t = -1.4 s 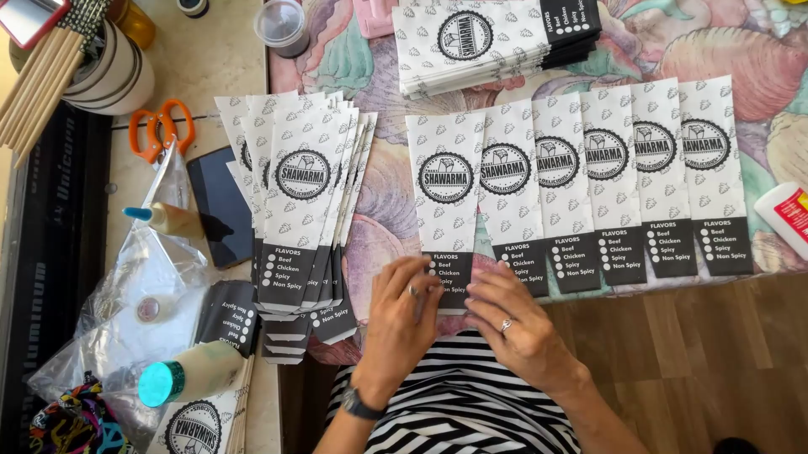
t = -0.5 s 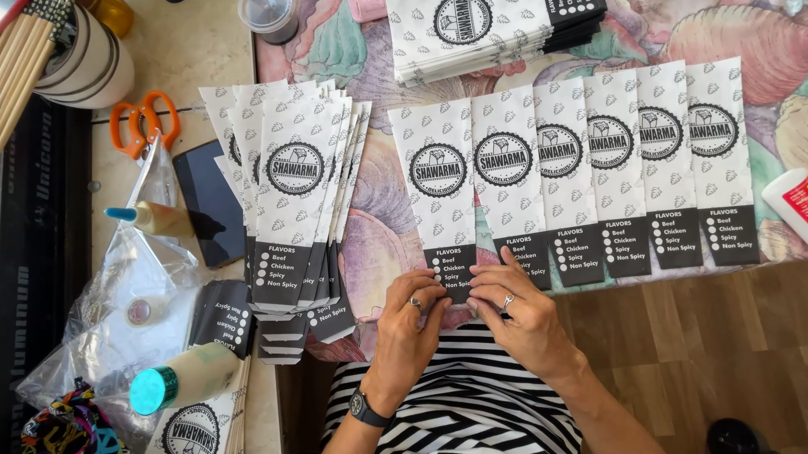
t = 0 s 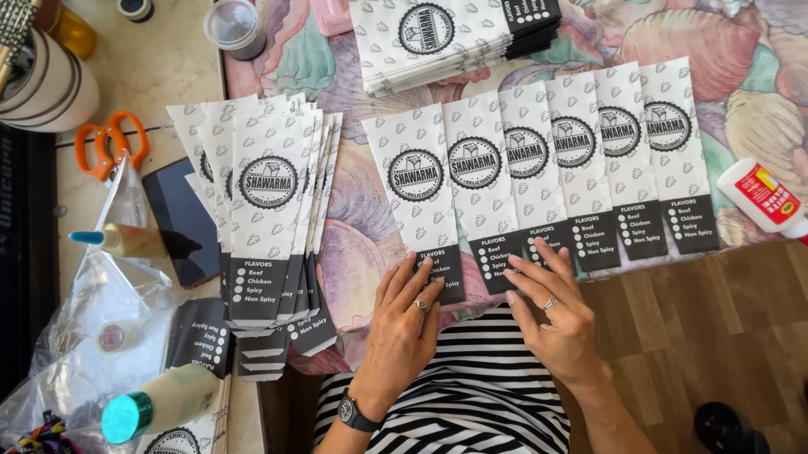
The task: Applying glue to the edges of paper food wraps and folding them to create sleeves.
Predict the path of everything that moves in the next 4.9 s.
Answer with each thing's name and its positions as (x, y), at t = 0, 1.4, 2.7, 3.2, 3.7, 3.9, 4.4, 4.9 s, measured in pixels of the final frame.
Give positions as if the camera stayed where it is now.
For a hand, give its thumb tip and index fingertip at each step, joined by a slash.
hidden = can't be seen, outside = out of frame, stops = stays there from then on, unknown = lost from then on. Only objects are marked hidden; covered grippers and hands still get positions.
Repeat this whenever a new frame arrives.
black and white shawarma paper wrap: (422, 206) (448, 200) stops
black and white shawarma paper wrap: (265, 214) (387, 213) (395, 208) stops
black and white shawarma paper wrap: hidden (282, 213) (282, 213) (282, 213) (269, 209) (289, 213) (352, 222) (351, 220)
left hand: (437, 302)/(443, 281) (394, 283)/(396, 243) (401, 303)/(396, 299) (384, 303)/(396, 295) (274, 277)/(273, 260) (283, 268)/(278, 263) (351, 301)/(361, 272) (360, 292)/(353, 270)
right hand: (509, 291)/(506, 272) (475, 301)/(477, 277) (415, 303)/(416, 302) (422, 301)/(418, 299) (421, 305)/(414, 295) (420, 305)/(413, 295) (422, 303)/(407, 292) (422, 305)/(406, 287)

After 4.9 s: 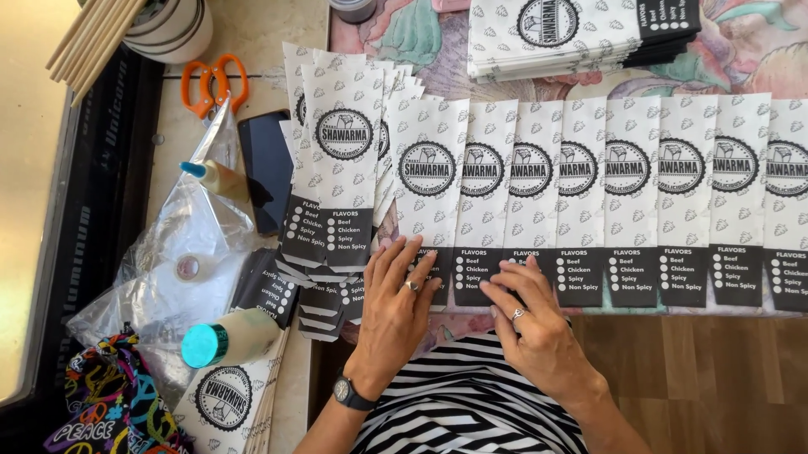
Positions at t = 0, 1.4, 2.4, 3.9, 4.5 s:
left hand: (434, 278)/(434, 255) (423, 297)/(423, 291) (571, 303)/(588, 295) (740, 316)/(768, 288) (744, 321)/(769, 289)
right hand: (493, 305)/(482, 283) (444, 298)/(442, 295) outside outside outside

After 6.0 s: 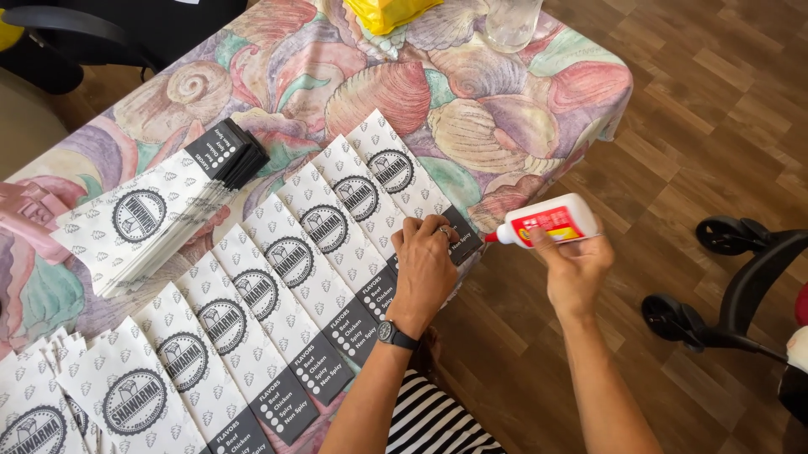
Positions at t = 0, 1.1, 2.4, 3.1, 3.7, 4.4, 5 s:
white glue bottle with red nozzle: (545, 223) (499, 255) (476, 264) (488, 265) (452, 290) (467, 283) (457, 287)
left hand: (461, 252)/(457, 249) (436, 309)/(425, 277) (411, 278)/(426, 278) (402, 314)/(396, 310) (407, 342)/(397, 309) (405, 323)/(396, 309) (386, 313)/(402, 310)
right hand: (533, 230)/(561, 214) (487, 265)/(508, 246) (462, 275)/(483, 254) (475, 273)/(499, 247) (436, 306)/(454, 284) (456, 295)/(475, 272) (444, 300)/(462, 280)

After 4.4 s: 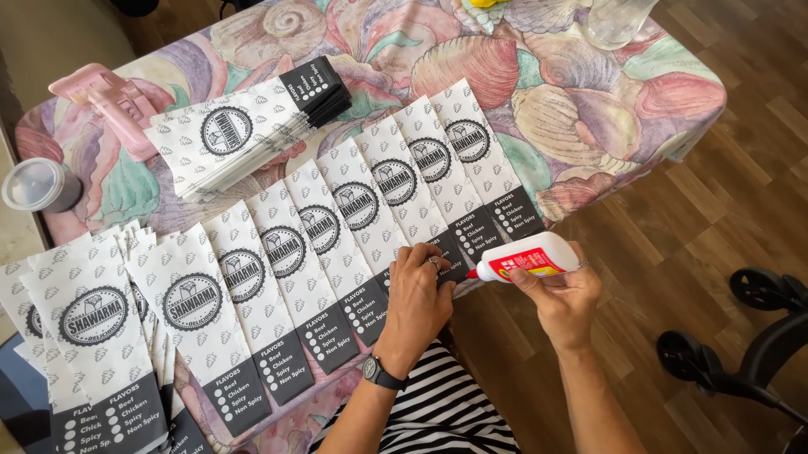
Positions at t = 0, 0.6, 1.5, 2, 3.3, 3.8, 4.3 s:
white glue bottle with red nozzle: (526, 260) (514, 262) (500, 268) (453, 293) (485, 275) (481, 276) (476, 282)
left hand: (451, 288)/(446, 273) (435, 275)/(450, 276) (417, 305)/(410, 298) (420, 328)/(412, 296) (397, 299)/(412, 299) (395, 299)/(413, 299) (375, 325)/(372, 323)
right hand: (513, 269)/(537, 251) (498, 273)/(520, 257) (488, 279)/(511, 256) (442, 313)/(459, 286) (474, 287)/(494, 266) (468, 289)/(489, 265) (468, 293)/(491, 263)

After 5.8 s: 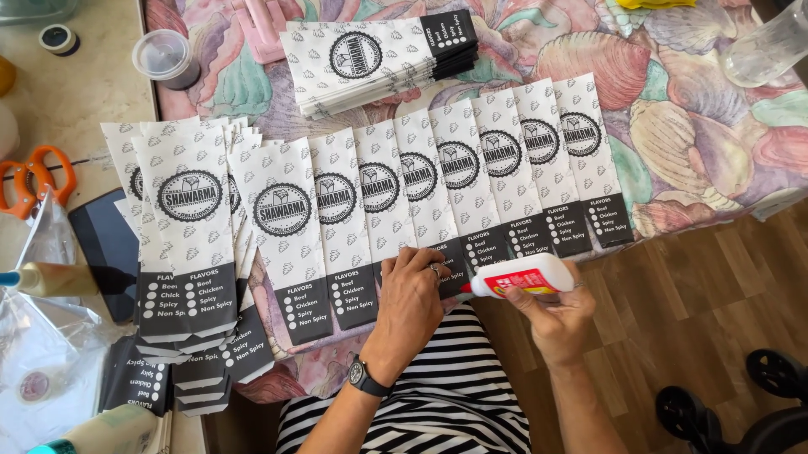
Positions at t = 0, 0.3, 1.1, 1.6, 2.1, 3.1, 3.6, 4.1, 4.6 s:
white glue bottle with red nozzle: (519, 277) (504, 280) (534, 275) (505, 277) (551, 267) (482, 286) (450, 291) (476, 285) (490, 280)
left hand: (446, 294)/(448, 283) (452, 300)/(448, 281) (424, 287)/(433, 283) (419, 291)/(435, 282) (422, 287)/(438, 280) (410, 312)/(403, 297) (390, 300)/(403, 299) (383, 303)/(404, 299) (382, 305)/(403, 298)
right hand: (509, 290)/(533, 267) (495, 292)/(516, 272) (529, 285)/(558, 256) (495, 288)/(521, 263) (554, 270)/(577, 249) (475, 301)/(491, 278) (445, 308)/(461, 284) (472, 298)/(492, 274) (483, 294)/(508, 268)

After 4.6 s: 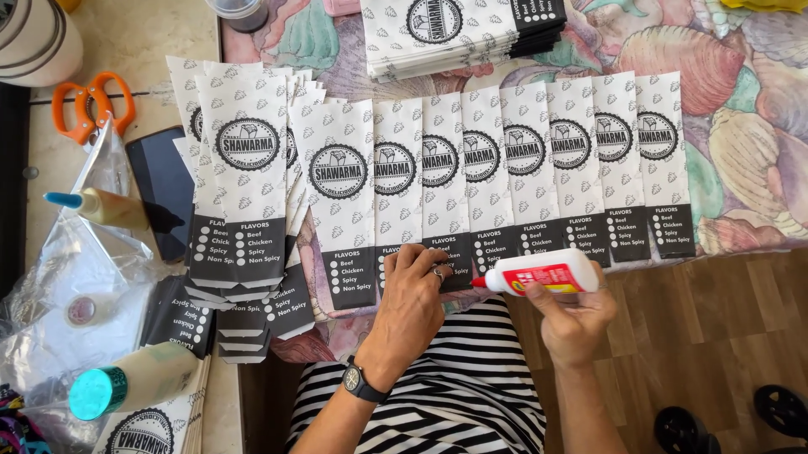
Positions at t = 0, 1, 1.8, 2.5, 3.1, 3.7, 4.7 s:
white glue bottle with red nozzle: (539, 274) (459, 284) (464, 284) (481, 281) (495, 274) (421, 281) (392, 283)
left hand: (427, 284)/(450, 280) (400, 309)/(402, 280) (376, 291)/(398, 290) (375, 290)/(400, 289) (365, 284)/(381, 271) (339, 317)/(347, 282) (340, 294)/(343, 281)
right hand: (530, 287)/(561, 265) (448, 298)/(465, 277) (457, 303)/(475, 275) (478, 298)/(495, 271) (492, 284)/(510, 258) (412, 296)/(426, 274) (381, 303)/(394, 276)

